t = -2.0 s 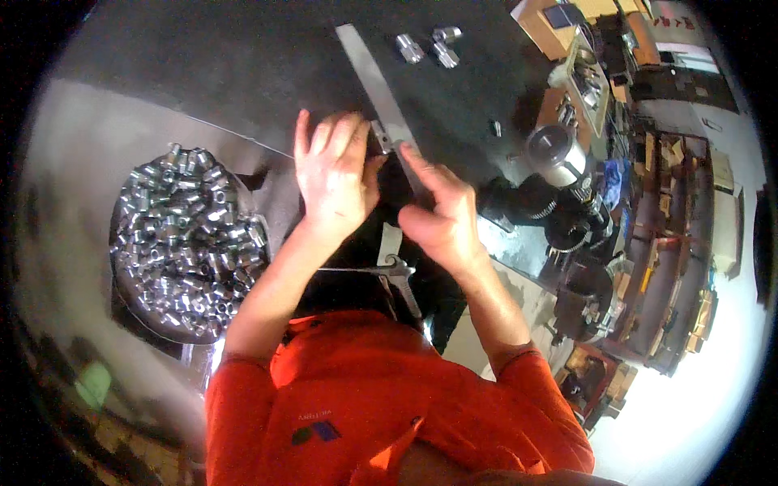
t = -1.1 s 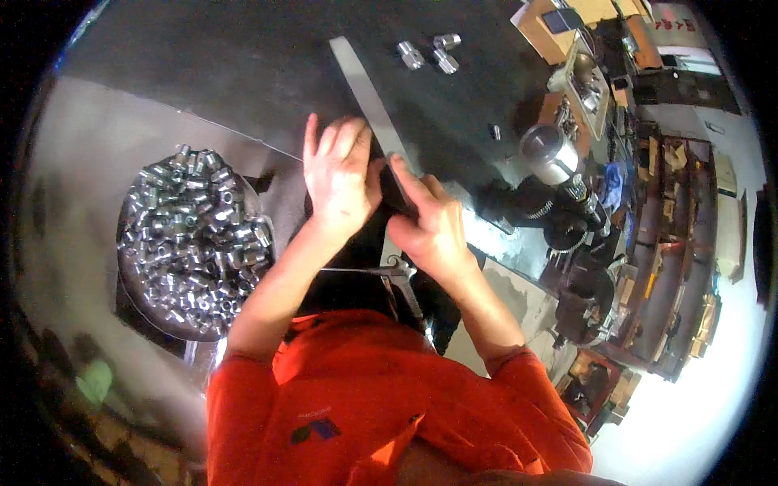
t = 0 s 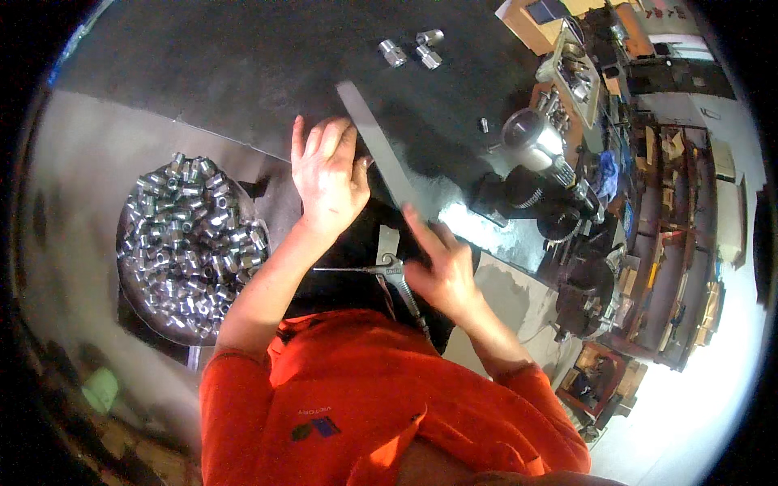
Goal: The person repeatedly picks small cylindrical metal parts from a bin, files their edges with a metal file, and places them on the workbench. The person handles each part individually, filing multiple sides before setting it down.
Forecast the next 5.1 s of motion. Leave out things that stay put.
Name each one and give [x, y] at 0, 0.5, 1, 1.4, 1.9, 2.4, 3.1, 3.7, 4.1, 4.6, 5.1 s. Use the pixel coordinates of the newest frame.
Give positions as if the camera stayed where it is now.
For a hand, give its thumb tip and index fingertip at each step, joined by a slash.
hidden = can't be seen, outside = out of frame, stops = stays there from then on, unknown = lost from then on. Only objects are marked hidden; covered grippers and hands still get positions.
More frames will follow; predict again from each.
long flat metal file: [385, 162] [379, 138] [413, 153] [414, 172] [407, 166] [428, 171] [428, 171] [428, 171] [415, 184] [407, 172] [411, 163]
small cylindrical steel fitting: [362, 148] [366, 149] [369, 138] [371, 146] [394, 165] [405, 181] [398, 174] [392, 168] [362, 119] [375, 54] [407, 39]
left hand: [359, 159]/[356, 127] [363, 160]/[361, 128] [365, 158]/[355, 127] [370, 174]/[355, 125] [387, 194]/[375, 134] [396, 213]/[390, 155] [392, 204]/[381, 145] [383, 200]/[363, 134] [358, 145]/[349, 97] [378, 71]/[361, 46] [406, 58]/[394, 30]
right hand: [414, 263]/[409, 205] [405, 235]/[399, 178] [438, 256]/[438, 199] [429, 264]/[430, 212] [438, 264]/[432, 209] [428, 272]/[421, 197] [425, 269]/[417, 193] [422, 275]/[413, 205] [445, 289]/[441, 248] [431, 271]/[423, 246] [440, 261]/[423, 236]

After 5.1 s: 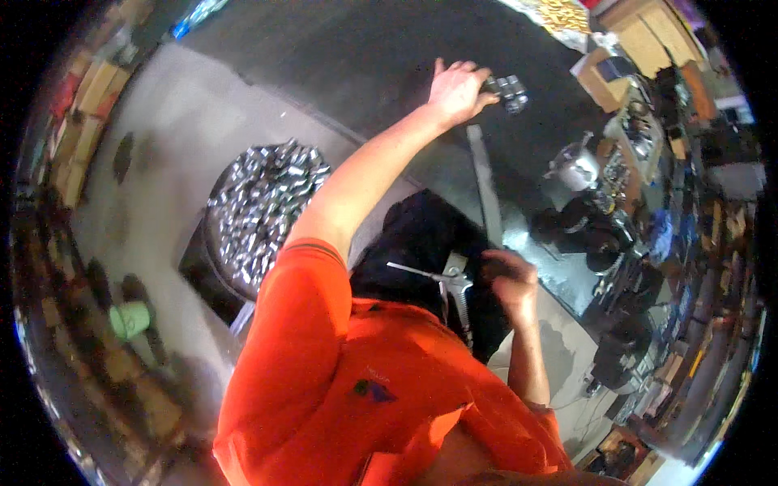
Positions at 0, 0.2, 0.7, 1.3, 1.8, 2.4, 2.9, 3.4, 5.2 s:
long flat metal file: [487, 192] [490, 193] [489, 189] [485, 193] [483, 194] [482, 194] [484, 195] [470, 186] [467, 144]
small cylindrical steel fitting: hidden hidden hidden [394, 166] [440, 148] [447, 132] [449, 127] [442, 151] [449, 151]
left hand: [493, 102]/[486, 77] [401, 110]/[391, 83] [321, 211]/[314, 200] [397, 180]/[395, 159] [431, 156]/[445, 140] [440, 127]/[453, 121] [446, 143]/[445, 111] [441, 166]/[435, 138] [445, 169]/[439, 140]
right hand: [498, 281]/[487, 255] [500, 278]/[485, 255] [498, 278]/[484, 252] [485, 279]/[479, 257] [486, 279]/[477, 257] [485, 284]/[476, 256] [486, 285]/[496, 231] [480, 278]/[487, 222] [479, 228]/[478, 175]

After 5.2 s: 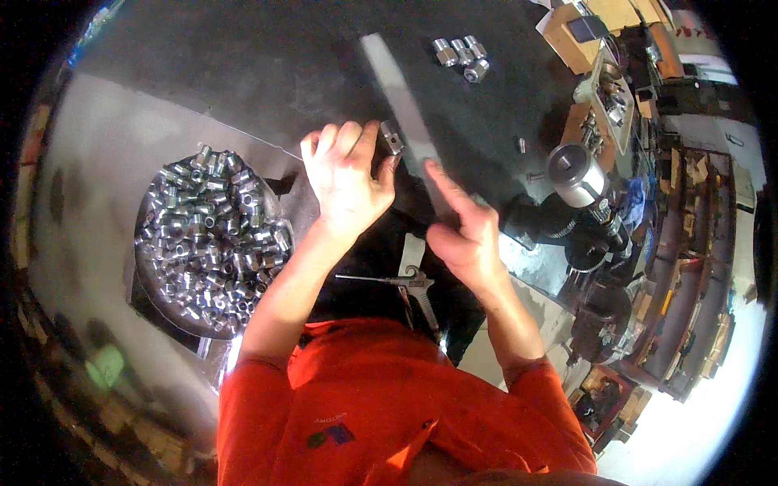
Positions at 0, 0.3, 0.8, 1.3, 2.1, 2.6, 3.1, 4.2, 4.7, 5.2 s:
long flat metal file: [412, 125] [403, 157] [415, 176] [442, 192] [407, 170] [453, 224] [410, 178] [459, 172] stops
small cylindrical steel fitting: [390, 137] [384, 150] [382, 141] [384, 138] [380, 145] [386, 137] [380, 144] [369, 178] [358, 225] [403, 196]
left hand: [387, 159]/[376, 126] [382, 160]/[373, 126] [380, 159]/[370, 124] [382, 155]/[368, 122] [376, 157]/[368, 123] [381, 152]/[366, 119] [376, 152]/[366, 119] [373, 182]/[338, 119] [357, 190]/[314, 132] [387, 195]/[367, 146]
right hand: [439, 231]/[431, 167] [437, 261]/[429, 200] [440, 270]/[433, 217] [461, 295]/[460, 242] [437, 266]/[430, 212] [473, 314]/[472, 267] [435, 272]/[433, 225] [483, 323]/[474, 287] outside [452, 323]/[443, 278]

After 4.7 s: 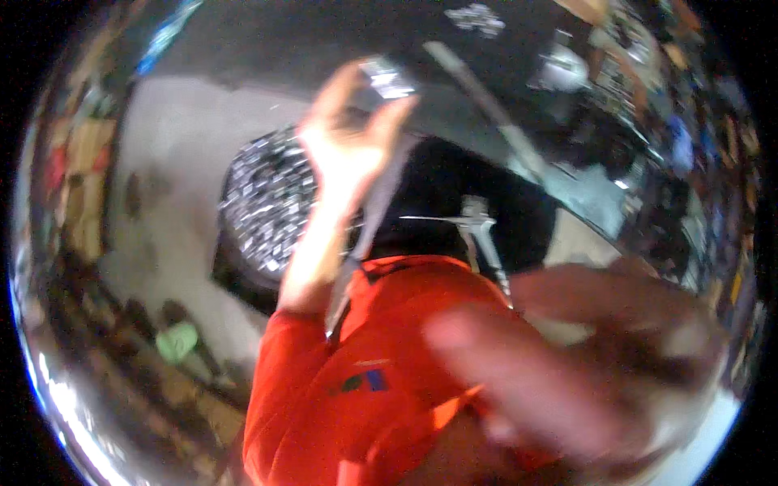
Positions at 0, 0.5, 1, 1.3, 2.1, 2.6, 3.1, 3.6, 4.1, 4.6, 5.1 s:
small cylindrical steel fitting: [387, 79] [424, 87] [442, 90] [444, 91] [433, 24] [448, 17] stops
small cylindrical steel fitting: hidden hidden hidden hidden hidden hidden hidden [333, 152] [438, 87] [440, 86] [426, 86]
left hand: [402, 97]/[366, 59] [430, 110]/[408, 74] [441, 121]/[431, 81] [442, 117]/[431, 76] [442, 41]/[428, 26] [409, 28]/[395, 9] [323, 185]/[316, 176] [332, 155]/[333, 145] [428, 85]/[441, 74] [443, 99]/[428, 72] [431, 101]/[414, 76]
right hand: [443, 405]/[375, 417] [493, 207]/[461, 131] [490, 174]/[449, 98] [491, 178]/[462, 100] [511, 222]/[501, 173] [522, 226]/[506, 181] [502, 233]/[480, 191] [507, 238]/[492, 196] [531, 191]/[533, 162] [521, 203]/[526, 187] [509, 211]/[500, 163]

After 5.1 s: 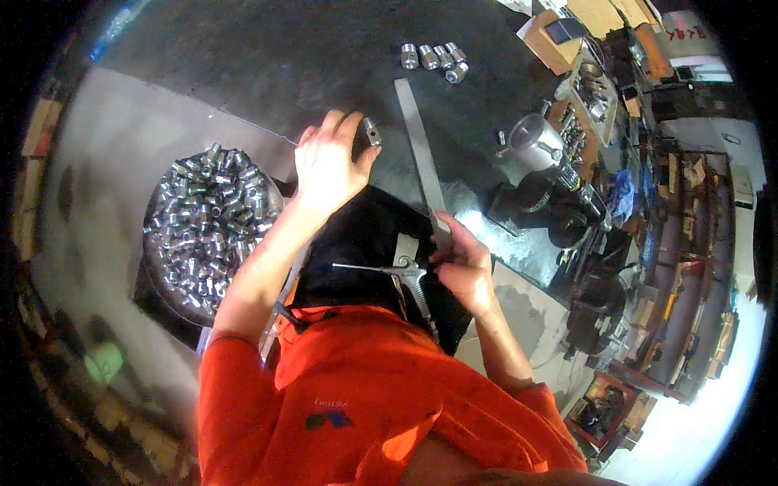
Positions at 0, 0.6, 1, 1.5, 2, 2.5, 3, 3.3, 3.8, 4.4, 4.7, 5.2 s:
long flat metal file: [424, 162] [425, 170] [396, 167] [394, 157] [403, 139] [392, 149] [402, 169] [401, 168] [387, 143] [406, 142] [442, 174] [439, 182]
small cylindrical steel fitting: [371, 131] [371, 130] [365, 133] [362, 133] [372, 130] [365, 135] [365, 132] [367, 133] [365, 133] [372, 130] [369, 133] [381, 160]
left hand: [373, 149]/[360, 118] [379, 147]/[363, 117] [373, 156]/[367, 122] [372, 154]/[367, 120] [376, 152]/[370, 121] [370, 154]/[369, 121] [366, 152]/[365, 117] [371, 155]/[368, 119] [368, 152]/[364, 117] [372, 148]/[366, 116] [374, 148]/[364, 119] [395, 176]/[381, 127]
right hand: [443, 268]/[437, 219] [433, 266]/[435, 205] [424, 270]/[417, 211] [422, 252]/[410, 198] [429, 242]/[419, 185] [420, 246]/[407, 194] [423, 258]/[412, 207] [421, 253]/[410, 203] [417, 243]/[405, 193] [426, 238]/[422, 184] [457, 262]/[456, 214] [451, 259]/[436, 186]

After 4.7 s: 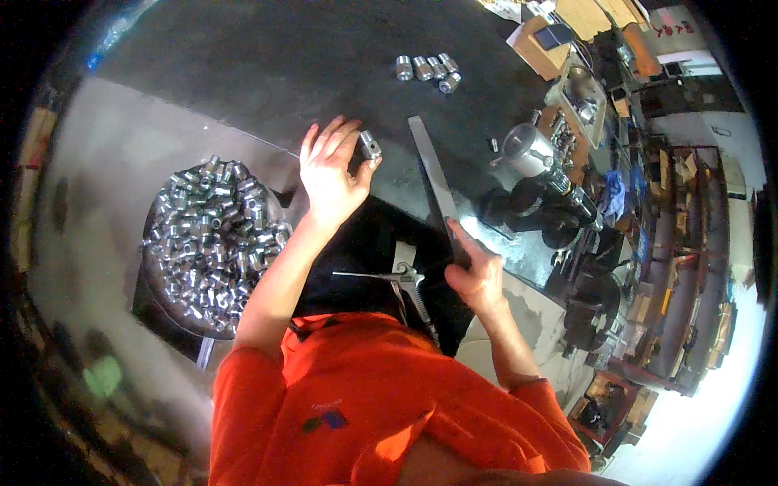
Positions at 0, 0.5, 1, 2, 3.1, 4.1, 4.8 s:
small cylindrical steel fitting: [368, 145] [385, 168] [389, 178] [371, 120] [427, 82] stops
left hand: [371, 159]/[361, 130] [394, 185]/[380, 139] [396, 199]/[386, 150] [374, 139]/[361, 104] [261, 123]/[254, 105] [229, 254]/[219, 247] [294, 179]/[280, 169]
right hand: [454, 267]/[452, 220] [450, 264]/[435, 194] [424, 260]/[390, 192] [426, 281]/[405, 230] [449, 304]/[434, 261] [436, 308]/[415, 270] [431, 314]/[415, 275]

